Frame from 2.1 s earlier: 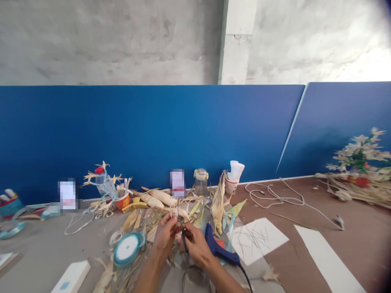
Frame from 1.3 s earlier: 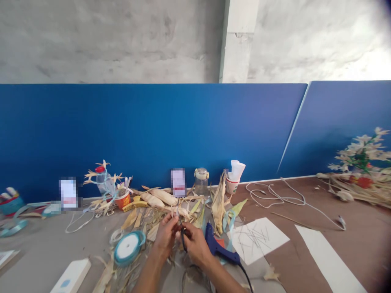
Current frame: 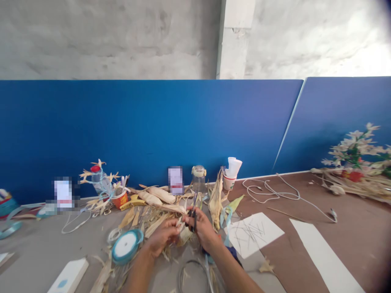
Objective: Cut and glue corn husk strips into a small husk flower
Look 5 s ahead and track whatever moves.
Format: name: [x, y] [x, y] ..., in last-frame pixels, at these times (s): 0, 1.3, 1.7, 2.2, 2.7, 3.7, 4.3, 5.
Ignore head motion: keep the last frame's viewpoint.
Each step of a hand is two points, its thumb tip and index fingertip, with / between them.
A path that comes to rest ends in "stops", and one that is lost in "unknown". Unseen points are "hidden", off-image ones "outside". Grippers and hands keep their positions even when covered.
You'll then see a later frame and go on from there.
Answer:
black-handled scissors: [194, 214] [191, 216] [189, 219] [180, 233] stops
small corn husk flower: [180, 222] [180, 218] [175, 214] [169, 216] stops
left hand: [182, 230]/[179, 232] [179, 217]/[177, 220] [172, 211]/[171, 214] [167, 209]/[163, 212] stops
right hand: [186, 218]/[189, 209] [183, 222]/[187, 211] [183, 225]/[184, 215] [177, 241]/[175, 234] [177, 239]/[176, 237] [179, 237]/[180, 236] [178, 241]/[181, 241] [177, 241]/[180, 241]

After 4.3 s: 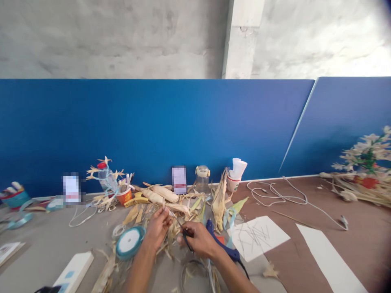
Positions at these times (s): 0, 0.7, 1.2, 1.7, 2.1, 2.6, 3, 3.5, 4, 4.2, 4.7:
black-handled scissors: [184, 233] [184, 231] [188, 225] [190, 221] [198, 214] [199, 213] [199, 213] [191, 219] [195, 214] [196, 214] [192, 226]
small corn husk flower: [172, 214] [171, 215] [172, 214] [175, 214] [185, 216] [188, 216] [188, 215] [179, 210] [186, 216] [186, 216] [175, 212]
left hand: [171, 208]/[167, 211] [170, 207]/[166, 211] [170, 208]/[167, 211] [174, 208]/[170, 212] [183, 212]/[181, 216] [187, 215]/[183, 221] [188, 218]/[186, 222] [176, 211]/[174, 212] [185, 219]/[182, 225] [186, 218]/[182, 224] [175, 210]/[172, 216]
right hand: [180, 240]/[183, 240] [180, 239]/[183, 240] [182, 230]/[185, 230] [180, 226]/[183, 219] [187, 218]/[193, 209] [192, 215]/[198, 205] [192, 215]/[197, 205] [187, 225]/[184, 222] [187, 219]/[190, 209] [187, 219]/[191, 210] [189, 232]/[184, 233]

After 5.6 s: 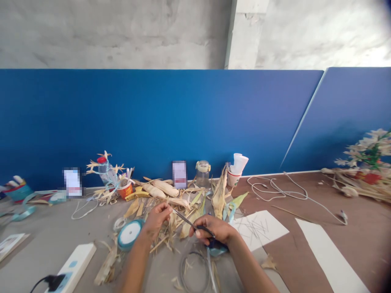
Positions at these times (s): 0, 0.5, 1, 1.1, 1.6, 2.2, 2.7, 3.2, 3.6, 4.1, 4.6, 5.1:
black-handled scissors: [194, 226] [194, 227] [194, 228] [194, 228] [195, 230] [195, 229] [189, 226] [177, 240] stops
small corn husk flower: [173, 208] [174, 209] [173, 211] [174, 211] [173, 211] [171, 209] [177, 205] [185, 204] stops
left hand: [174, 208]/[169, 212] [174, 209]/[169, 213] [175, 211]/[169, 216] [175, 211]/[170, 216] [175, 212]/[170, 216] [173, 208]/[168, 213] [172, 201]/[171, 205] [181, 207]/[180, 211] [189, 211]/[187, 217] [189, 212]/[187, 216] [189, 210]/[186, 214] [187, 209]/[185, 214]
right hand: [196, 235]/[189, 237] [196, 236]/[190, 238] [196, 240]/[192, 241] [197, 240]/[192, 241] [197, 240]/[193, 242] [197, 241]/[195, 242] [190, 231]/[193, 209] [187, 211]/[186, 209] [193, 205]/[195, 213] [189, 210]/[190, 216] [188, 210]/[189, 215] [189, 211]/[191, 218]

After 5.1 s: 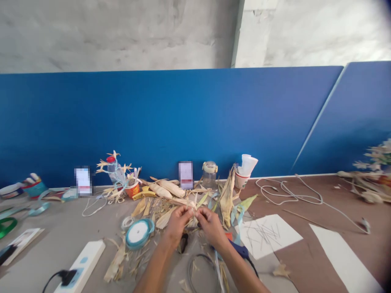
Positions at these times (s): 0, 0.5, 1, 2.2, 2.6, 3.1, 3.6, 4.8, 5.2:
left hand: [194, 210]/[192, 215] [186, 205]/[182, 209] [189, 207]/[187, 209] [192, 208]/[193, 213] [197, 212]/[197, 216] [198, 214]/[198, 217] [199, 215]/[199, 219] [191, 210]/[191, 209] [189, 209]/[190, 208]
right hand: [196, 212]/[198, 220] [196, 212]/[199, 219] [193, 215]/[191, 213] [200, 209]/[202, 212] [202, 207]/[203, 208] [202, 207]/[202, 209] [200, 208]/[203, 210] [197, 217]/[190, 217] [195, 220]/[190, 221]

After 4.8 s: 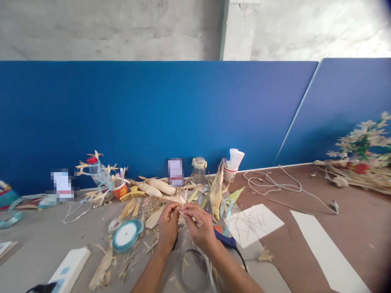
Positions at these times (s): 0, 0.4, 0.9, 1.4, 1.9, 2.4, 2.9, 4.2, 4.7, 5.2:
left hand: [181, 207]/[181, 207] [179, 207]/[181, 206] [180, 206]/[180, 206] [186, 210]/[185, 209] stops
right hand: [186, 215]/[179, 215] [184, 217]/[179, 219] [190, 206]/[191, 208] [190, 208]/[188, 210] [188, 208]/[186, 210] [186, 210]/[186, 213] [189, 206]/[188, 207] [186, 208]/[186, 213] [186, 208]/[186, 215] [189, 204]/[188, 204]

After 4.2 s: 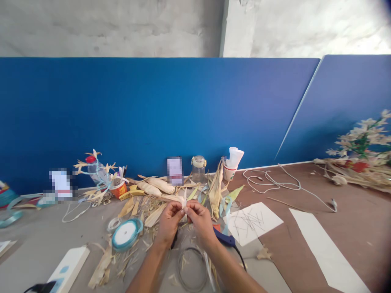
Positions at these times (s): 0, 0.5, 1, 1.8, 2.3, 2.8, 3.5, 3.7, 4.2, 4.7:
left hand: [186, 209]/[182, 208] [186, 209]/[185, 206] [186, 208]/[186, 209] [188, 212]/[188, 212] [188, 212]/[186, 213] [188, 212]/[186, 214] [189, 211]/[188, 213] [189, 212]/[188, 213] [190, 211]/[189, 213] [186, 210]/[184, 210]
right hand: [185, 207]/[185, 212] [185, 207]/[185, 213] [188, 203]/[187, 203] [189, 205]/[190, 207] [188, 206]/[190, 208] [188, 207]/[191, 207] [189, 205]/[192, 209] [189, 206]/[192, 209] [189, 205]/[192, 208] [194, 205]/[196, 204]

